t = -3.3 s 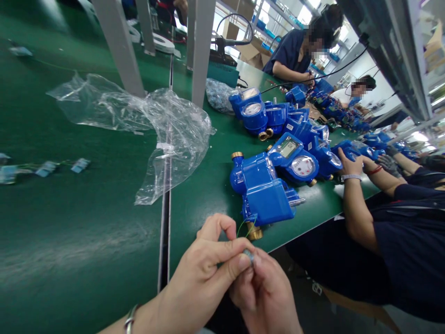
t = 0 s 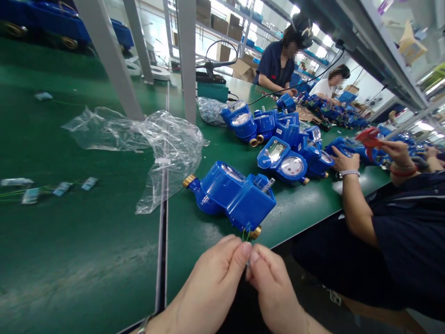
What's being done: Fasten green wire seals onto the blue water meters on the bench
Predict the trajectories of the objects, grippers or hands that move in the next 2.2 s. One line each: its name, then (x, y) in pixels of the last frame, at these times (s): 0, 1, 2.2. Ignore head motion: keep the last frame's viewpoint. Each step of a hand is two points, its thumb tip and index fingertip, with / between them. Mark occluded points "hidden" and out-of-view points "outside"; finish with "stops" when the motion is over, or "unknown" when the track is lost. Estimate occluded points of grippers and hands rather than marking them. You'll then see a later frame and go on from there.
green wire seal: (248, 261) (247, 254) (247, 235)
left hand: (248, 245)/(246, 272) (249, 234)/(250, 256) (251, 221)/(242, 246)
right hand: (254, 259)/(248, 282) (250, 262)/(245, 252) (253, 243)/(249, 236)

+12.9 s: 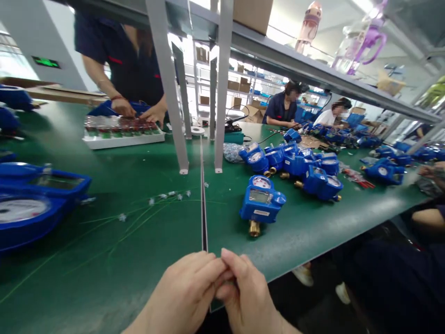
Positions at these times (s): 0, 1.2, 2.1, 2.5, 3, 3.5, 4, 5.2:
blue water meter: (261, 201) (261, 201) (253, 202) (251, 206) stops
green wire seal: hidden hidden hidden (260, 249) (251, 245) (265, 258) (274, 256) (270, 269)
left hand: (220, 275)/(225, 288) (277, 239)/(281, 253) (243, 225)/(233, 207) (249, 240)/(244, 229) (240, 256)/(240, 270) (239, 297)/(233, 318) (251, 254)/(251, 263) (253, 261)/(256, 271)
right hand: (223, 293)/(223, 258) (302, 219)/(299, 216) (283, 227)/(276, 222) (268, 237)/(262, 233) (270, 244)/(263, 233) (260, 258)/(256, 249) (276, 243)/(269, 247) (267, 252)/(266, 263)

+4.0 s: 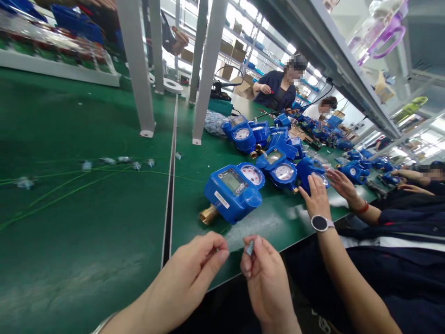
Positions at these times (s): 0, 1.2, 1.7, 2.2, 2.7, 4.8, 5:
green wire seal: (250, 248) (241, 258) (235, 259) (235, 260) (233, 258) (226, 257) (228, 257)
left hand: (227, 251)/(226, 261) (227, 258)/(230, 270) (224, 253)/(227, 267) (226, 255)/(229, 267) (229, 250)/(233, 249) (228, 251)/(229, 272) (224, 252)/(223, 259)
right hand: (258, 237)/(248, 240) (246, 248)/(244, 261) (244, 248)/(242, 261) (243, 247)/(240, 255) (238, 267)/(234, 252) unknown

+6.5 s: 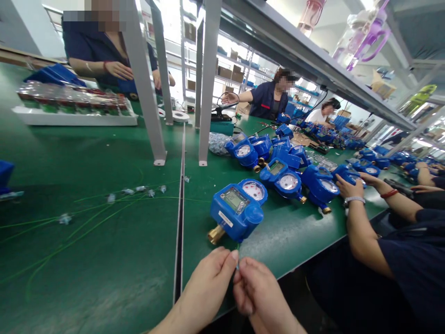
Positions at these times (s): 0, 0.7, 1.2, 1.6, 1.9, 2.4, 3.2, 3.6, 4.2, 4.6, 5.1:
blue water meter: (238, 210) (238, 210) (238, 210) (238, 210) (238, 210) (238, 210) (257, 221) (256, 227) (256, 227) (256, 227) (249, 212)
green wire seal: (238, 264) (239, 260) (239, 253) (240, 252) (241, 247) (263, 263) (263, 263) (263, 263) (263, 263) (263, 263) hidden
green wire seal: (111, 199) (111, 199) (111, 199) (111, 199) (111, 199) (111, 199) (111, 199) (149, 196) (197, 238) (247, 280) (274, 228)
left hand: (238, 251)/(236, 276) (238, 245)/(235, 269) (239, 242)/(237, 263) (240, 239)/(238, 260) (240, 238)/(240, 255) (208, 220)/(207, 215) (178, 208)/(178, 206) (147, 175)/(142, 171) unknown
right hand: (242, 262)/(237, 281) (243, 262)/(237, 269) (242, 255)/(237, 266) (241, 255)/(242, 266) (242, 245)/(242, 258) (267, 247)/(262, 240) (275, 243)/(292, 229) (281, 264)/(311, 250) (264, 294)/(267, 264) (259, 299)/(247, 292) (278, 236)/(274, 225)

